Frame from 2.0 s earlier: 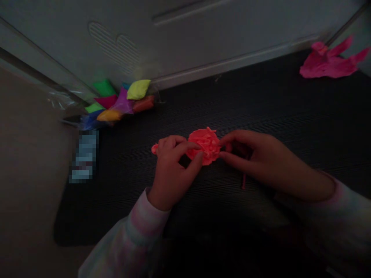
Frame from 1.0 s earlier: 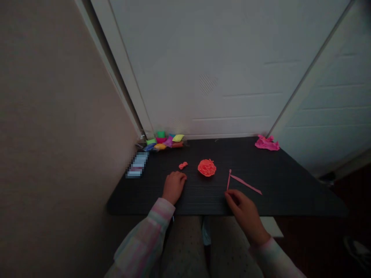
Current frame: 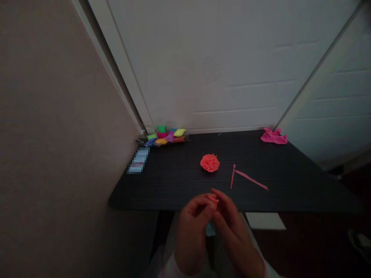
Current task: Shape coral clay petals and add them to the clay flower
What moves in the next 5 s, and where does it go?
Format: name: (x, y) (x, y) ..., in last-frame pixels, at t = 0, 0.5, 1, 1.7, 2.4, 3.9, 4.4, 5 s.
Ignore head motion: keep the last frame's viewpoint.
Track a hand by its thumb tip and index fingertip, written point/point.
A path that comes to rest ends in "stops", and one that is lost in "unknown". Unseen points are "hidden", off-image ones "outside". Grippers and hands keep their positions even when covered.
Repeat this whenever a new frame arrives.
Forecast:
larger piece of coral clay: (213, 201) (215, 216) (211, 212) (195, 189) (189, 188) (174, 185) (193, 194) (209, 204)
small coral clay lump: hidden hidden hidden hidden (204, 188) hidden (180, 163) (180, 163)
left hand: (213, 207)/(213, 207) (213, 214)/(211, 214) (211, 209)/(212, 202) (197, 189)/(201, 189) (190, 184)/(191, 182) (174, 186)/(173, 183) (194, 189)/(192, 186) (212, 203)/(210, 188)
right hand: (215, 212)/(213, 194) (215, 215)/(210, 211) (213, 213)/(210, 210) (198, 190)/(194, 191) (206, 186)/(206, 185) (176, 168)/(176, 162) (201, 205)/(198, 195) (213, 205)/(209, 200)

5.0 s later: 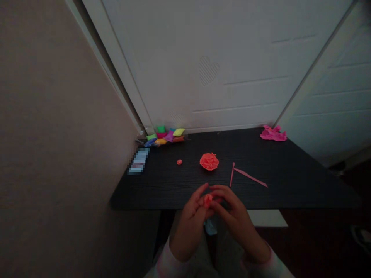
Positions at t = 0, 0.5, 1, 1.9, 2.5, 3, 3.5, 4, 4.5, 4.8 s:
larger piece of coral clay: (208, 201) (207, 204) (213, 207) (207, 205) (215, 201) (212, 194) (208, 186) stops
left hand: (211, 200)/(208, 185) (210, 202)/(211, 203) (211, 206)/(213, 198) (206, 204)/(206, 206) (207, 199)/(204, 199) (213, 197)/(213, 193) (208, 189)/(212, 183) (206, 186)/(205, 187) (205, 184)/(206, 183) (210, 190)/(210, 183)
right hand: (211, 202)/(208, 197) (211, 208)/(209, 205) (216, 206)/(214, 211) (207, 210)/(203, 205) (221, 198)/(219, 198) (211, 195)/(211, 194) (208, 187)/(212, 183) (208, 183)/(211, 181) (208, 184)/(211, 184) (208, 184)/(209, 184)

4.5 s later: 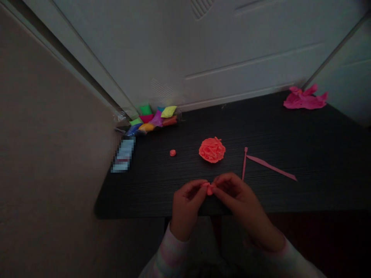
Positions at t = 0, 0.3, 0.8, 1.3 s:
left hand: (207, 186)/(208, 184) (215, 194)/(214, 183) (210, 186)/(204, 191) (201, 178)/(207, 186)
right hand: (212, 188)/(215, 187) (212, 187)/(212, 187) (207, 196)/(202, 183) (207, 194)/(207, 197)

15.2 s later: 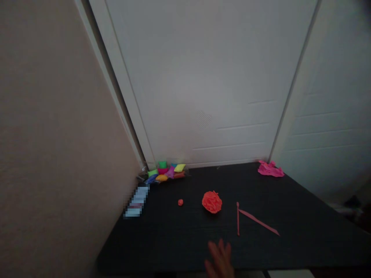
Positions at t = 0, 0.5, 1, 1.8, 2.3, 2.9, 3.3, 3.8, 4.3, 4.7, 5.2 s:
larger piece of coral clay: hidden hidden outside outside outside outside outside (217, 246) (214, 236) (214, 237) (212, 232)
pink round-tipped sculpting stick: (238, 219) (238, 219) (238, 219) (238, 219) (238, 219) (238, 219) (238, 219) (238, 219) (238, 219) (239, 212) (248, 203)

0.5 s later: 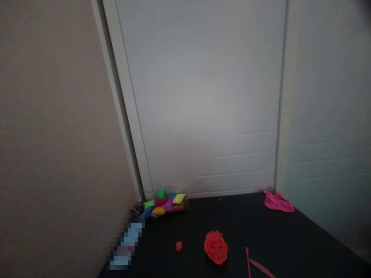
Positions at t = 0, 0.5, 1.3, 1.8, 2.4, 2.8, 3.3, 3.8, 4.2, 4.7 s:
pink round-tipped sculpting stick: (249, 265) (249, 265) (249, 265) (249, 265) (249, 265) (249, 265) (249, 265) (249, 265) (249, 260) (260, 247)

